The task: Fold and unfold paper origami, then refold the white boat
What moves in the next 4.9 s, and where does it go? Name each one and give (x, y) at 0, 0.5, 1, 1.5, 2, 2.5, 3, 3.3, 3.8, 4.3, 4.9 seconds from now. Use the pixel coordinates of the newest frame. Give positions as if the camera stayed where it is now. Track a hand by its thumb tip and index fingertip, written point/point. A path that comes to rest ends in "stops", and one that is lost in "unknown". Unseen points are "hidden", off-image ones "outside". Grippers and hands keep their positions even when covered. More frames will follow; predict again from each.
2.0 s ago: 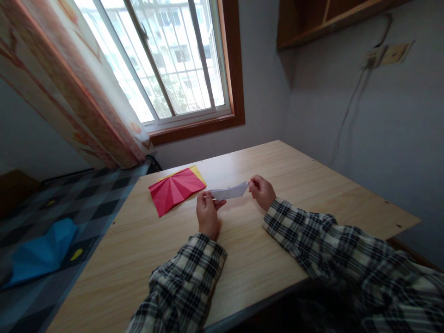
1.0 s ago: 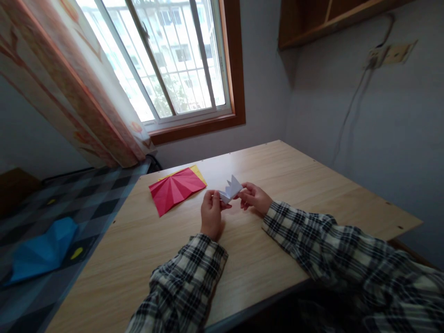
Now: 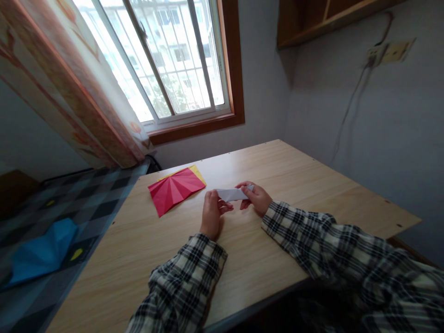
left hand: (216, 190)/(221, 194) (234, 196)/(237, 208) (231, 195)/(231, 209) (230, 195)/(234, 209) (236, 197)/(236, 208) (235, 197)/(236, 208) (230, 194)/(234, 211) (228, 193)/(233, 209) (224, 191)/(231, 209) (216, 191)/(228, 204) (219, 191)/(220, 187)
right hand: (240, 187)/(237, 188) (239, 191)/(233, 192) (235, 196)/(240, 210) (234, 195)/(243, 209) (236, 194)/(238, 210) (234, 197)/(236, 209) (238, 191)/(240, 203) (239, 189)/(242, 202) (241, 185)/(244, 197) (247, 180)/(247, 194) (242, 186)/(245, 194)

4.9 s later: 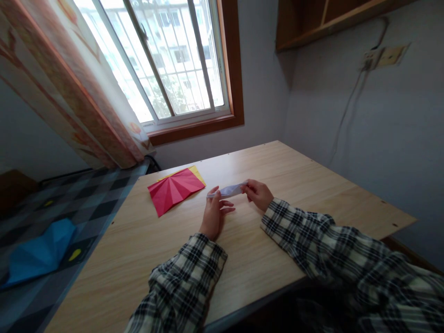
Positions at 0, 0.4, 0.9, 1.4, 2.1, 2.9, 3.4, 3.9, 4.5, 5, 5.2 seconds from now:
white paper boat: (230, 191) (230, 192) (231, 193) (235, 196) (231, 198) (229, 197) (229, 197) (230, 197) (232, 201) (233, 204) (233, 204)
left hand: (218, 191)/(219, 188) (227, 194)/(223, 189) (231, 196)/(228, 191) (235, 203)/(232, 193) (230, 199)/(227, 196) (226, 198)/(222, 195) (227, 198)/(224, 196) (226, 200)/(224, 194) (225, 201)/(227, 196) (225, 203)/(228, 199) (226, 205)/(228, 202)
right hand: (241, 186)/(244, 194) (238, 190)/(237, 188) (235, 200)/(236, 183) (237, 194)/(241, 191) (236, 196)/(239, 195) (239, 196)/(237, 194) (237, 194)/(235, 194) (239, 193)/(236, 195) (238, 197)/(236, 198) stops

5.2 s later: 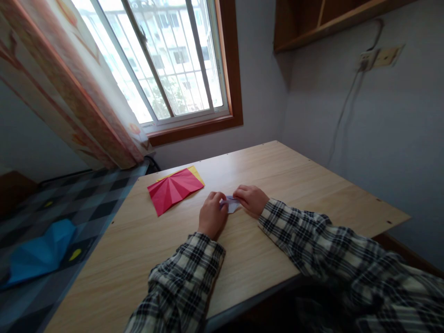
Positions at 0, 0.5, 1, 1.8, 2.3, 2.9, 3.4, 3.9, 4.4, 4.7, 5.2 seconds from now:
left hand: (225, 204)/(227, 202) (227, 206)/(229, 208) (230, 207)/(232, 208) (233, 208)/(234, 207) (233, 207)/(233, 208) (232, 206)/(233, 204) (228, 202)/(230, 202) (230, 203)/(233, 205) (232, 204)/(235, 206) (231, 209)/(237, 205) (230, 211)/(238, 207)
right hand: (236, 198)/(234, 200) (236, 201)/(234, 203) (237, 201)/(235, 205) (237, 208)/(235, 206) (235, 206)/(236, 208) (236, 202)/(236, 205) (237, 200)/(237, 204) (237, 201)/(237, 205) (236, 203)/(237, 205) (238, 202)/(237, 204) (239, 200)/(237, 203)

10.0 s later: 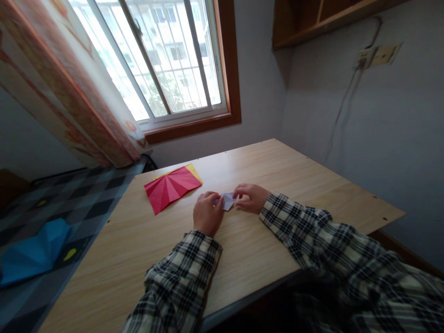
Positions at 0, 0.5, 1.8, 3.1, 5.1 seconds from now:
white paper boat: (227, 201) (237, 184) (259, 170) stops
red creased paper sheet: (171, 188) (171, 188) (171, 188) (172, 189) (225, 199)
left hand: (223, 197)/(224, 199) (211, 191)/(212, 185) (214, 192)/(215, 188) (202, 197)/(204, 189) (236, 222)/(241, 198)
right hand: (237, 202)/(234, 200) (250, 181)/(248, 183) (270, 170)/(267, 169) (269, 169)/(265, 156) unknown

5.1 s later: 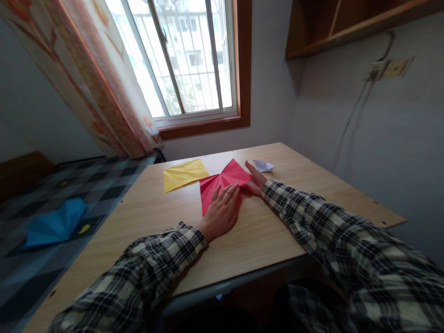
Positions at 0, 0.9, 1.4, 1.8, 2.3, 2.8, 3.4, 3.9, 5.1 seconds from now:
red creased paper sheet: (228, 187) (231, 193) (231, 193) (234, 198) (234, 198) (233, 197) (230, 200) (228, 207) (226, 209)
left hand: (236, 211)/(242, 189) (224, 190)/(227, 183) (232, 196)/(226, 184) (234, 200)/(229, 186) (232, 199)/(229, 187) (231, 199)/(230, 187) (224, 195)/(225, 190) (224, 194)/(227, 188) (221, 189)/(222, 180)

